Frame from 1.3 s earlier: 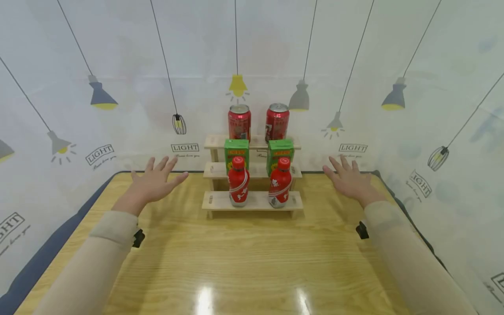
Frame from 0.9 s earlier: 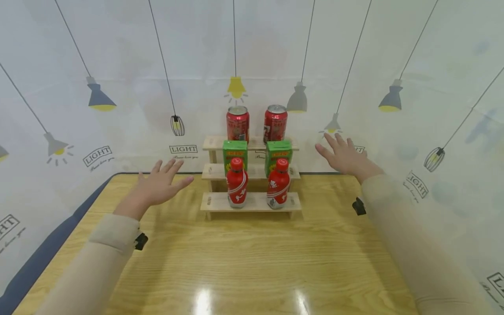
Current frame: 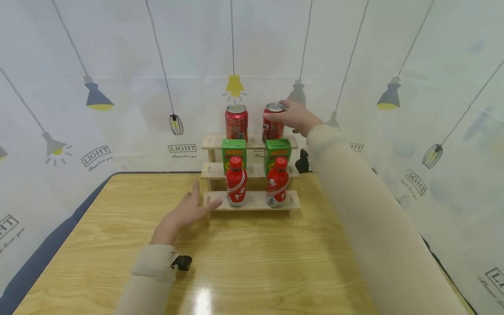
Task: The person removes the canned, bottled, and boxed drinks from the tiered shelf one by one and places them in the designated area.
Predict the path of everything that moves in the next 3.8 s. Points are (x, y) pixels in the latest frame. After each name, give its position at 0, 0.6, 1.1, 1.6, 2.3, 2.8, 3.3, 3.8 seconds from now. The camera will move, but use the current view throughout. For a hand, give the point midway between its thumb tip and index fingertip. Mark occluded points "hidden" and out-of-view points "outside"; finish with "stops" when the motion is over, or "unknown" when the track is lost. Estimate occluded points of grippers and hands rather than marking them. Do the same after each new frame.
red drink can: (273, 122) (276, 121) (306, 127) (350, 145) (358, 174) (356, 175) (353, 180) hidden
right hand: (270, 111) (272, 112) (301, 115) (345, 133) (354, 162) (356, 154) (334, 113) (280, 94)

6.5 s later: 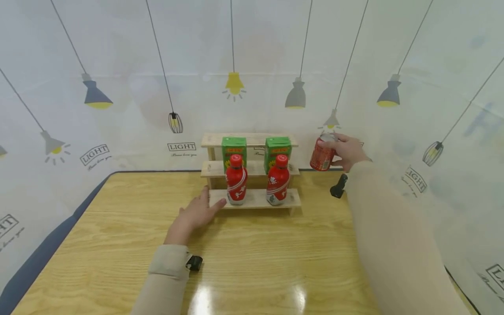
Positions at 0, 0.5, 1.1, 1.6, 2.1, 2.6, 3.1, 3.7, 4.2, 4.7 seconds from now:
red drink can: (324, 152) (320, 170) (319, 171) stops
green drink carton: (277, 152) (277, 152) (277, 152) (277, 152) (277, 152) (286, 153) (329, 156) (367, 184) (369, 199) (378, 197)
right hand: (321, 136) (318, 155) (316, 154) (295, 131) (286, 141) (295, 141) (338, 141) (374, 168) (376, 179) (378, 180)

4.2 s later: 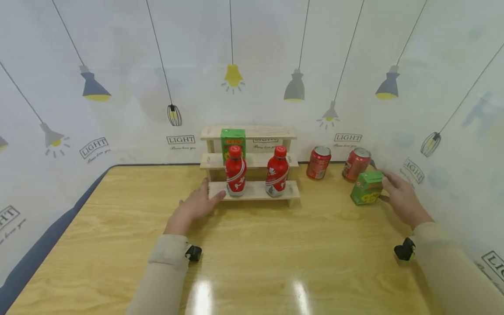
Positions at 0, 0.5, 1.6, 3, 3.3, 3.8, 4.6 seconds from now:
green drink carton: (233, 144) (233, 144) (233, 144) (233, 144) (235, 144) (249, 148) (285, 145)
right hand: (374, 172) (376, 172) (260, 120) (237, 138) (242, 138) (255, 137) (290, 135)

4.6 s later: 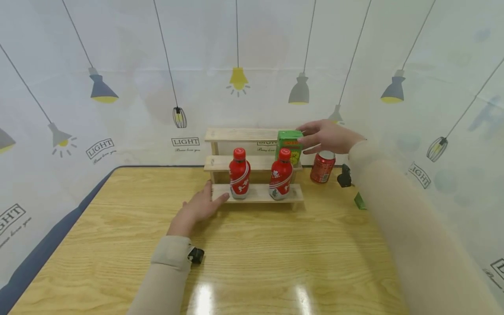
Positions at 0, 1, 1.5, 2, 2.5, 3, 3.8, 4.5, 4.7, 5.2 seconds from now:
green drink carton: (289, 148) (331, 167) (334, 180) (330, 187) stops
right hand: (294, 138) (337, 155) (338, 169) (335, 174) (332, 163) (295, 152) (275, 169) (278, 166) unknown

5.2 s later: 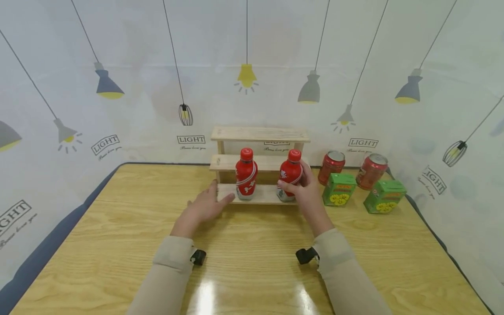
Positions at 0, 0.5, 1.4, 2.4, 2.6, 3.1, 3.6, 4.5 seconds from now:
red and white bottle: (291, 176) (303, 183) (407, 218) stops
right hand: (287, 167) (300, 175) (395, 205) (401, 209) (399, 207) (407, 204) (351, 205) (245, 173)

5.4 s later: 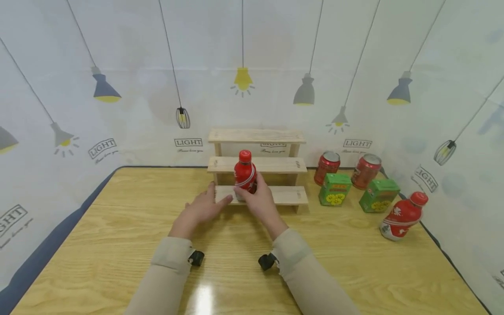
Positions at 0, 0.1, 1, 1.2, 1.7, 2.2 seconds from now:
red and white bottle: (245, 175) (247, 176) (294, 181) (305, 190) (344, 207) (347, 210)
right hand: (242, 178) (243, 179) (288, 184) (299, 189) (336, 201) (338, 206)

